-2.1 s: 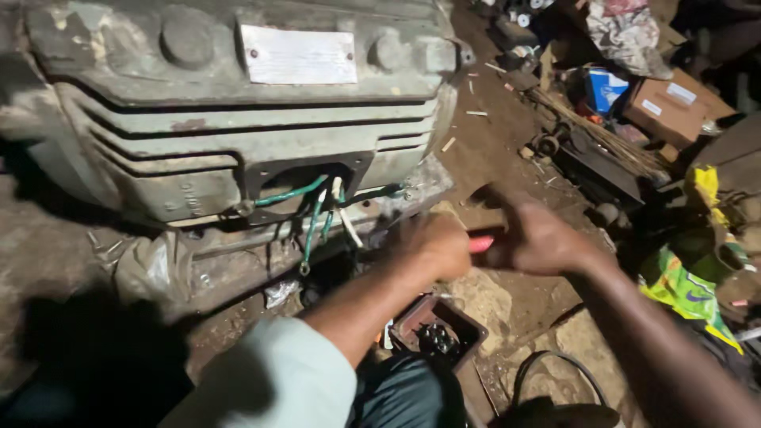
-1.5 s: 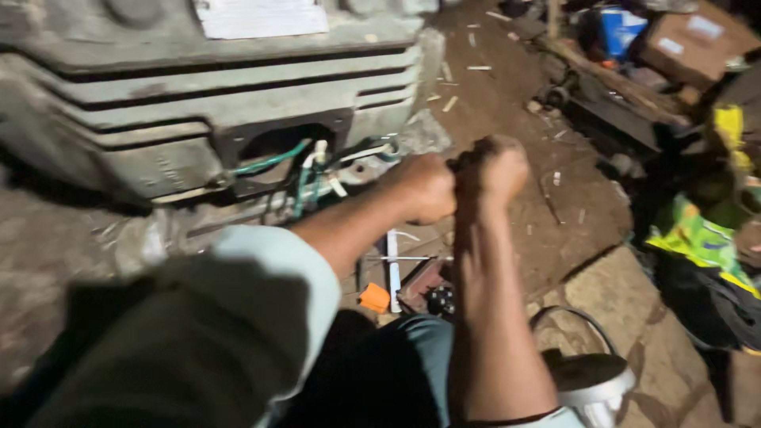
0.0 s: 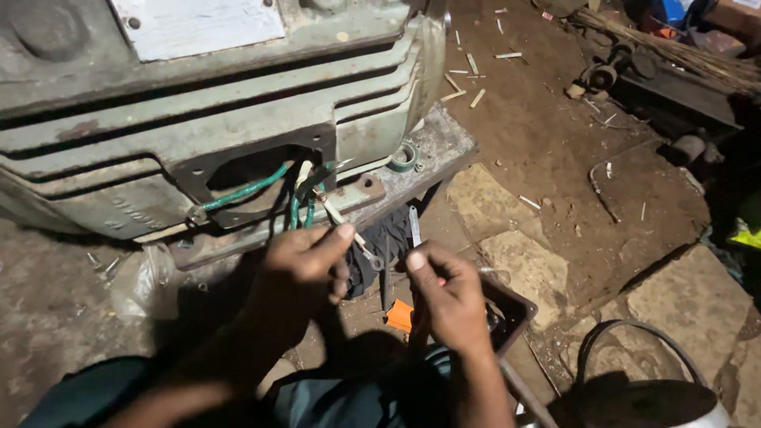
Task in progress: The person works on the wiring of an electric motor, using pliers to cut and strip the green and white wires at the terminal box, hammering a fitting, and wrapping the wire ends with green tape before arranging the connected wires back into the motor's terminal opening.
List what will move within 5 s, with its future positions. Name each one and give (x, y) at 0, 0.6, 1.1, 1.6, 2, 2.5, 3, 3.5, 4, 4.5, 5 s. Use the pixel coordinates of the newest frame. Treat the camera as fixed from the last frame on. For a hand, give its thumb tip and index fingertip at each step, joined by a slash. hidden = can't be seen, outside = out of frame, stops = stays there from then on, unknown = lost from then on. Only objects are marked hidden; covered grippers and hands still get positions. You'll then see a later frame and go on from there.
red-handled pliers: (438, 285) (407, 296) (411, 314) (412, 305) (421, 298) (424, 290) (424, 260) (410, 319) (429, 306) (457, 352) (525, 275)
metal ring terminal lug: (375, 262) (384, 254) (382, 259) (378, 256) (391, 255) (398, 251) (398, 247) (409, 256) (401, 258) (397, 257) (397, 254)
white sleeved wire: (341, 224) (347, 220) (346, 220) (347, 219) (382, 240) (382, 236) (384, 235) (384, 238) (382, 243) (354, 232) (376, 242)
left hand: (347, 231)/(345, 266) (361, 221)/(365, 250) (348, 214)/(347, 254) (347, 212)/(361, 241) (363, 252)/(390, 221) (350, 240)/(367, 234) (362, 234)/(379, 227) (360, 237)/(380, 231) (354, 241)/(375, 225) (406, 385)/(423, 310) (356, 251)/(376, 227)
right hand: (410, 260)/(405, 276) (391, 260)/(390, 274) (380, 282)/(373, 275) (382, 270)/(394, 243) (392, 264)/(401, 245) (396, 259)/(410, 232) (391, 246)/(401, 236) (408, 260)/(392, 271) (451, 255)/(444, 253) (519, 337)/(543, 306) (568, 316)/(617, 240)

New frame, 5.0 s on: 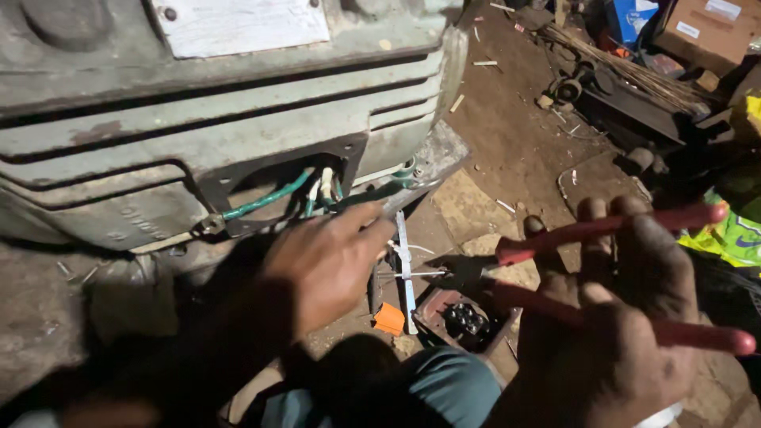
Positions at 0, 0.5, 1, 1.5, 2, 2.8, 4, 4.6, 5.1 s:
red-handled pliers: (541, 273) (492, 246) (489, 242) (483, 242) (483, 242) (581, 309) (574, 318) (601, 323) (605, 320)
metal ring terminal lug: (396, 252) (395, 249) (399, 247) (399, 246) (418, 277) (447, 326) (441, 336) (448, 338) (449, 315)
white sleeved wire: (388, 243) (389, 244) (391, 245) hidden hidden (367, 229) stops
left hand: (361, 251)/(378, 226) (364, 241)/(377, 230) (369, 238)/(380, 227) (371, 243)/(380, 226) (375, 236)/(396, 216) (443, 317)/(465, 318) (441, 327)/(462, 312) (442, 328)/(456, 323) (434, 305)/(444, 308)
right hand: (586, 312)/(627, 241) (534, 259)/(571, 201) (530, 233)/(591, 189) (529, 253)/(577, 173) (503, 235)/(553, 173) (707, 335)/(691, 257) (693, 343)/(687, 273) (743, 380)/(758, 331) (740, 398)/outside

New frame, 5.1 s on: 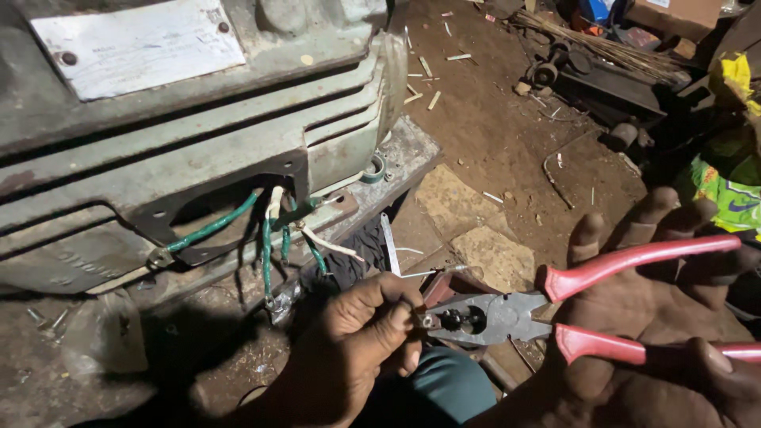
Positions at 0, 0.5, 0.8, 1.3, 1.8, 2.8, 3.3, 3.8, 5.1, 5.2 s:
red-handled pliers: (571, 313) (568, 314) (569, 320) (566, 339) (571, 330) (451, 200) (411, 156) stops
metal ring terminal lug: (426, 321) (424, 307) (423, 307) (425, 322) (407, 313) (367, 322) (344, 327) (367, 324) (370, 261) (367, 261)
white sleeved wire: (331, 245) (331, 245) (331, 245) (331, 245) (331, 245) (331, 245) (331, 245) (331, 245) (356, 254) (356, 255)
left hand: (407, 314)/(417, 315) (401, 310)/(410, 305) (399, 310)/(405, 304) (406, 320)/(413, 319) (398, 312)/(407, 314) (357, 320)/(373, 313) (332, 325)/(349, 314) (353, 337)/(360, 328) (338, 267)/(342, 253) (339, 263)/(341, 252)
right hand: (713, 381)/(735, 331) (700, 393)/(729, 343) (663, 363)/(689, 316) (635, 336)/(652, 292) (655, 374)/(679, 333) (397, 93)/(407, 67) (354, 333)/(352, 312) (374, 331)/(378, 332) (380, 269)/(382, 275) (377, 268)/(380, 274)

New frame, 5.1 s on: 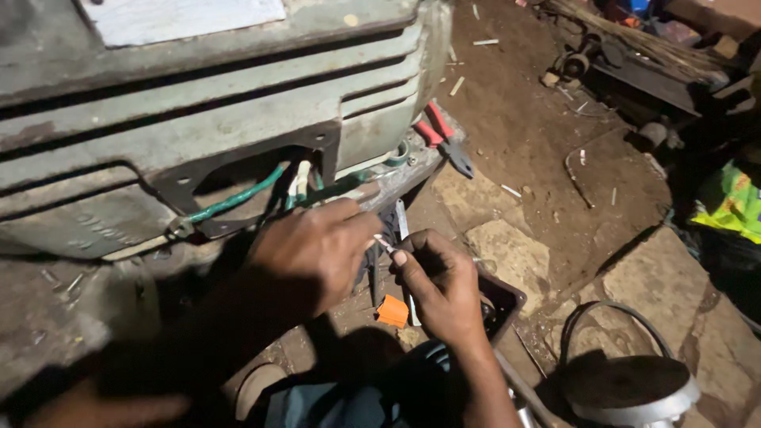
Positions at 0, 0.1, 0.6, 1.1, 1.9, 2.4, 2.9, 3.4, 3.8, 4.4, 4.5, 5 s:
red-handled pliers: (445, 139) (445, 139) (445, 139) (445, 139) (441, 134) (561, 214) (401, 310) (421, 299) (394, 305) (363, 300) stops
white sleeved wire: (378, 239) (378, 239) (379, 241) (379, 241) (374, 234) (349, 223) (349, 223) (376, 245) (376, 247) hidden hidden hidden
left hand: (359, 251)/(363, 237) (359, 246)/(362, 236) (365, 240)/(371, 220) (360, 237)/(380, 224) (356, 257)/(373, 220) (431, 311)/(425, 267) (454, 317)/(445, 287) (369, 248)/(382, 222) (367, 239)/(368, 234) (364, 236)/(367, 228) (369, 235)/(368, 231) (358, 235)/(368, 225)
right hand: (399, 255)/(401, 262) (397, 254)/(399, 260) (399, 253)/(404, 251) (397, 253)/(399, 244) (427, 153)/(463, 126) (562, 199)/(574, 187) (392, 383)/(447, 322) (402, 384)/(390, 338) (382, 393)/(371, 324) (337, 387)/(342, 302) (337, 386)/(339, 299) (335, 379)/(342, 303)

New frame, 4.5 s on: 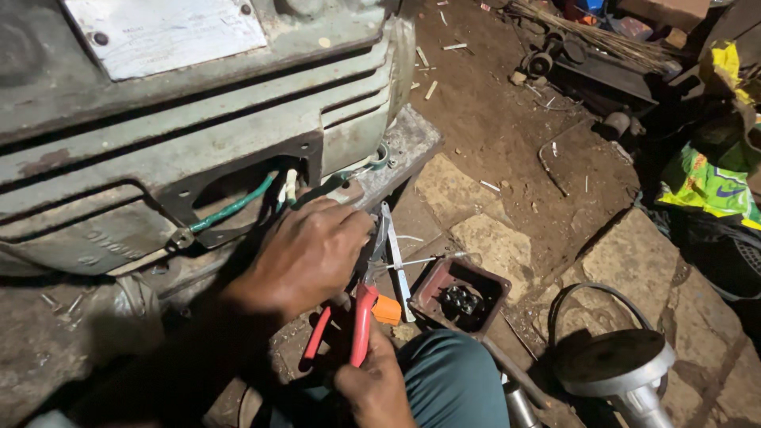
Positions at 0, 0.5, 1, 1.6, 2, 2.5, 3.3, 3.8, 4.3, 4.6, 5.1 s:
red-handled pliers: (357, 295) (360, 293) (359, 297) (373, 311) (356, 315) (350, 313) (354, 313) (367, 307) (373, 322) (436, 293) (456, 268)
left hand: (358, 234)/(357, 230) (348, 235)/(356, 225) (356, 238)/(352, 232) (351, 234)/(349, 232) (353, 230)/(351, 230) (340, 227)/(348, 223) (338, 232)/(347, 228) (343, 237)/(351, 229) (353, 241)/(354, 229) (356, 237)/(354, 227) (363, 232)/(358, 226)
right hand: (339, 380)/(334, 299) (337, 375)/(337, 302) (340, 376)/(331, 309) (344, 382)/(358, 307) (329, 385)/(341, 314) (323, 377)/(342, 309) (322, 374)/(324, 338) (347, 375)/(359, 312) (346, 397)/(351, 326) (419, 346)/(441, 282) (458, 306)/(455, 262)

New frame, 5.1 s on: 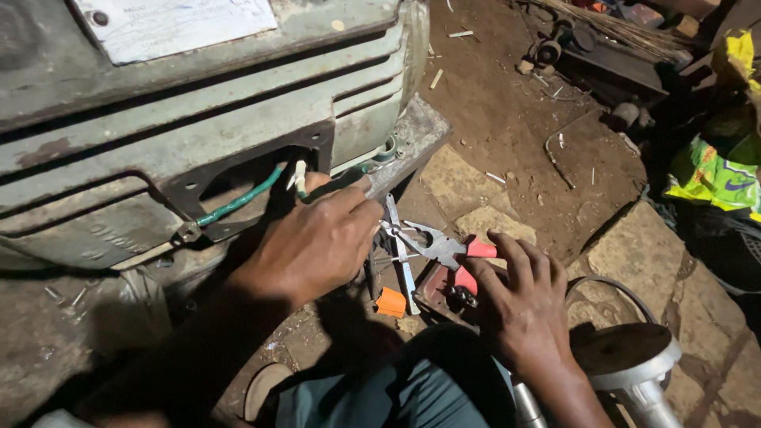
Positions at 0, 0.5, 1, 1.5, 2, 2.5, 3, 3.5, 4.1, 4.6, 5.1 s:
red-handled pliers: (470, 262) (462, 251) (465, 248) (465, 247) (478, 242) (473, 254) (472, 238) (466, 232) (481, 251) (394, 308) (387, 298)
left hand: (374, 224)/(368, 217) (369, 216)/(368, 219) (371, 221)/(366, 221) (368, 219)/(365, 220) (367, 224)/(360, 224) (372, 223)/(363, 224) (371, 214)/(367, 219) (353, 216)/(363, 223) (365, 213)/(365, 214) (370, 222)/(366, 217) (373, 224)/(368, 213)
right hand: (470, 299)/(467, 255) (486, 289)/(470, 249) (490, 295)/(469, 246) (497, 273)/(471, 248) (496, 274)/(485, 240) (488, 279)/(484, 249) (489, 267)/(488, 239) (497, 261)/(491, 240) (497, 309)/(480, 249) (387, 400)/(374, 327) (381, 398)/(361, 320)

